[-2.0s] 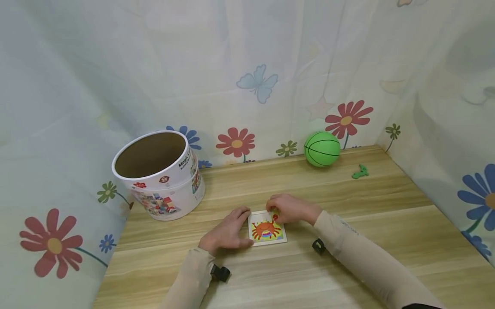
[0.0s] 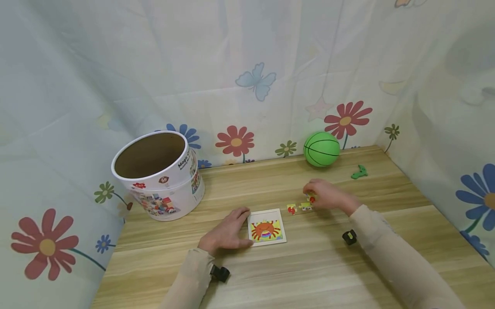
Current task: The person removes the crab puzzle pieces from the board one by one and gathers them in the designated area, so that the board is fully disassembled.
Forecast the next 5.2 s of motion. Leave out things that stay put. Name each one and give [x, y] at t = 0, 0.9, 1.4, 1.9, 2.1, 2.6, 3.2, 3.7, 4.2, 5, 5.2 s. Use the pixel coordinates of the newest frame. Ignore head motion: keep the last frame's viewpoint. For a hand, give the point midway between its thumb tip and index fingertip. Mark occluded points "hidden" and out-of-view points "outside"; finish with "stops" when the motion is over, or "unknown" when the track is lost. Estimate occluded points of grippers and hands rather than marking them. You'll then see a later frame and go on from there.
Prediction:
yellow puzzle piece with red crab claw: [311, 198] [318, 204] [318, 204] [318, 204] [318, 204] hidden hidden [319, 204] stops
right hand: [302, 197] [311, 204] [311, 205] [310, 205] [309, 204] [298, 200] [276, 202] [260, 210] [252, 217] [250, 225] [250, 226]

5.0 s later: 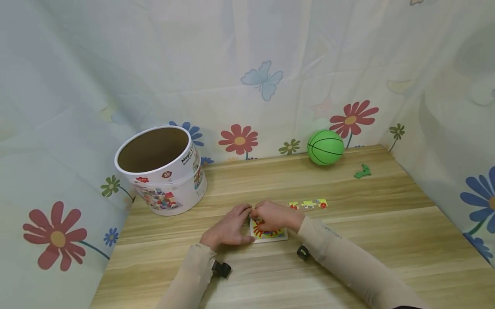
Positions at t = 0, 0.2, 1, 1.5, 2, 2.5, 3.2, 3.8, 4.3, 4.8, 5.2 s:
yellow puzzle piece with crab's left arm: [257, 224] [257, 224] [257, 224] [257, 223] [258, 221] [259, 219] [265, 215] [274, 211] [281, 210] [291, 214] [296, 217]
right hand: [252, 223] [252, 223] [253, 223] [251, 222] [251, 219] [251, 219] [256, 216] [263, 212] [272, 210] [283, 213] [288, 215]

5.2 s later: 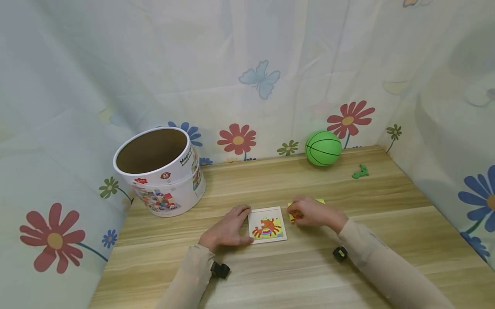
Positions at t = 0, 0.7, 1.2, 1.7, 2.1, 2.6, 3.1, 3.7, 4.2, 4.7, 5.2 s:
right hand: [287, 215] [291, 220] [290, 220] [289, 221] [290, 222] [281, 217] [271, 215] [261, 219] [258, 222] stops

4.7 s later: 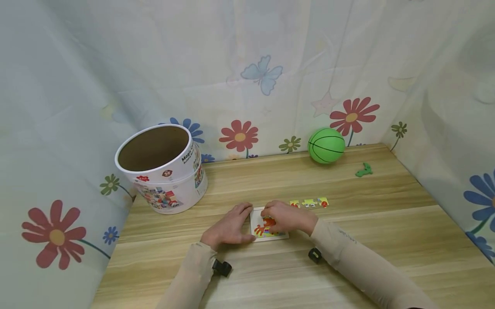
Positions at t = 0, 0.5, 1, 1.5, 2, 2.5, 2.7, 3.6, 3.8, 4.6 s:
orange puzzle piece with crab's face: [268, 221] [269, 221] [268, 221] [268, 220] [268, 219] [268, 218] [269, 218] [278, 212] [282, 210] [297, 209]
right hand: [260, 222] [260, 224] [259, 223] [260, 223] [260, 222] [259, 221] [260, 221] [271, 213] [274, 211] [289, 209]

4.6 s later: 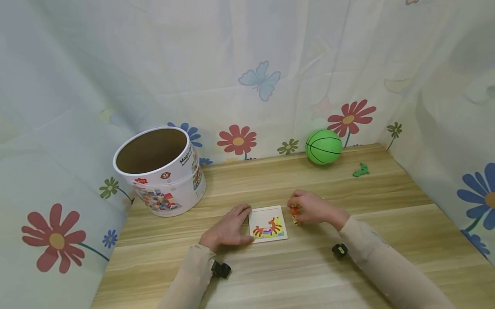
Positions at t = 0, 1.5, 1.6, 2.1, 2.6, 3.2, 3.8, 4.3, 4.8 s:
orange puzzle piece with crab's face: [295, 209] [310, 217] [310, 217] [311, 217] [311, 217] [311, 218] [311, 218] hidden hidden
right hand: [287, 210] [301, 217] [301, 217] [301, 217] [301, 218] [301, 218] [299, 218] [289, 214] [279, 214]

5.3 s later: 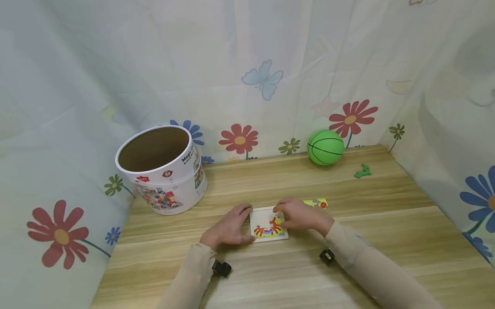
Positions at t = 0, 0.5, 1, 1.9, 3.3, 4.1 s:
yellow puzzle piece with crab's right arm: [277, 221] [276, 222] [275, 222] [276, 221] [278, 216] [292, 210]
right hand: [272, 217] [268, 221] [268, 222] [267, 222] [268, 216] [282, 212]

